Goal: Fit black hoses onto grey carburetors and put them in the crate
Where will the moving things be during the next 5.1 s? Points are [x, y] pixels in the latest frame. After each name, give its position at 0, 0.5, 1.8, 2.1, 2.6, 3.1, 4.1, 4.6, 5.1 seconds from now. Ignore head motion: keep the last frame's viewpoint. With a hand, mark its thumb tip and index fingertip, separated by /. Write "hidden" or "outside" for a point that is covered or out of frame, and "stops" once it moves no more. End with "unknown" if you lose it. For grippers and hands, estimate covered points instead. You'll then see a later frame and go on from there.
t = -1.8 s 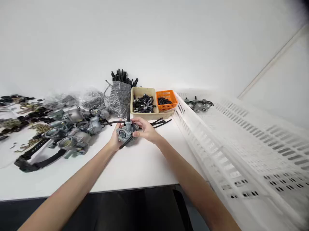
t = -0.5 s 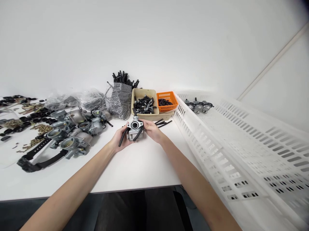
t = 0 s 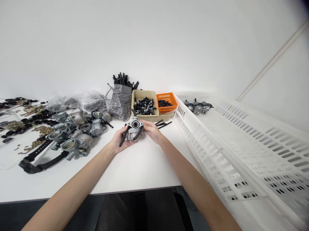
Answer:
grey carburetor with black hoses: [135, 128] [124, 123] [124, 123] [125, 123] [125, 122] [125, 123] [124, 123] [126, 123] [131, 127]
left hand: [131, 125]/[135, 127] [127, 121]/[120, 116] [125, 121]/[119, 117] [124, 121]/[120, 117] [123, 121]/[119, 117] [123, 121]/[120, 117] [124, 120]/[120, 117] [126, 121]/[122, 117] [125, 120]/[131, 122]
right hand: [141, 123]/[136, 121] [131, 130]/[134, 130] [137, 125]/[134, 126] [138, 125]/[134, 125] [138, 125]/[134, 127] [139, 125]/[135, 127] [137, 126]/[134, 127] [134, 127]/[135, 127] [144, 116]/[142, 115]

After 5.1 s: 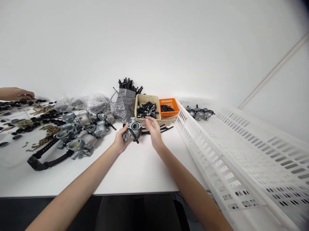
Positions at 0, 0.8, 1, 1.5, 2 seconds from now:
grey carburetor with black hoses: [133, 130] [138, 138] [138, 139] stops
left hand: [129, 123]/[134, 126] [136, 132]/[141, 132] [136, 132]/[141, 132] [134, 132]/[141, 132] [135, 132]/[139, 133]

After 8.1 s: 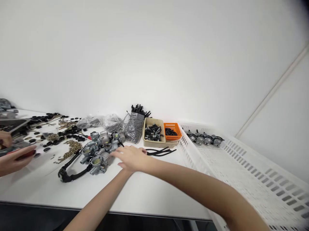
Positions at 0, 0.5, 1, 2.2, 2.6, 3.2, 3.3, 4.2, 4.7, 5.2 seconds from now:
grey carburetor: [100, 163] [102, 167] [140, 147] [146, 154] [147, 154] [145, 155] [145, 155] [142, 154] stops
metal cap with black rubber elbow: hidden hidden hidden hidden hidden hidden [154, 133] [153, 146] stops
right hand: [118, 162]/[111, 155] [102, 173]/[97, 161] [141, 150]/[144, 137] [158, 137]/[156, 135] [159, 136]/[157, 134] [159, 138]/[151, 136] [159, 136]/[152, 133] [152, 147]/[152, 145] stops

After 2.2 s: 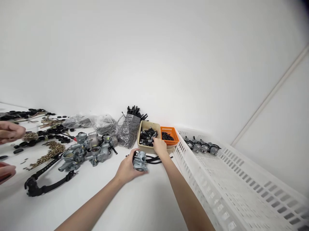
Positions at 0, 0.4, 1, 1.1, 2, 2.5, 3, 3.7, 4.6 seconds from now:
metal cap with black rubber elbow: hidden hidden hidden [151, 137] [148, 151] stops
right hand: [154, 142]/[152, 139] [156, 140]/[153, 138] [155, 143]/[147, 141] [156, 140]/[148, 136] [148, 153]/[147, 150] [145, 154]/[145, 152] [146, 154]/[146, 152] [147, 153]/[147, 151] [144, 155]/[146, 152]

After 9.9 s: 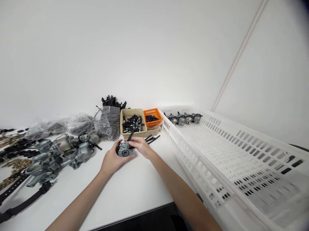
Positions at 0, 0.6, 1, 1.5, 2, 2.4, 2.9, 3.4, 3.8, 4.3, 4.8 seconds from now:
right hand: [128, 142]/[125, 141] [125, 143]/[124, 139] [124, 145]/[127, 141] [124, 144]/[125, 142] [129, 145]/[133, 144] [126, 146]/[124, 140] [127, 144]/[127, 142] [127, 145]/[125, 141] [125, 147]/[125, 143] [129, 146]/[131, 143] [125, 147]/[126, 143]

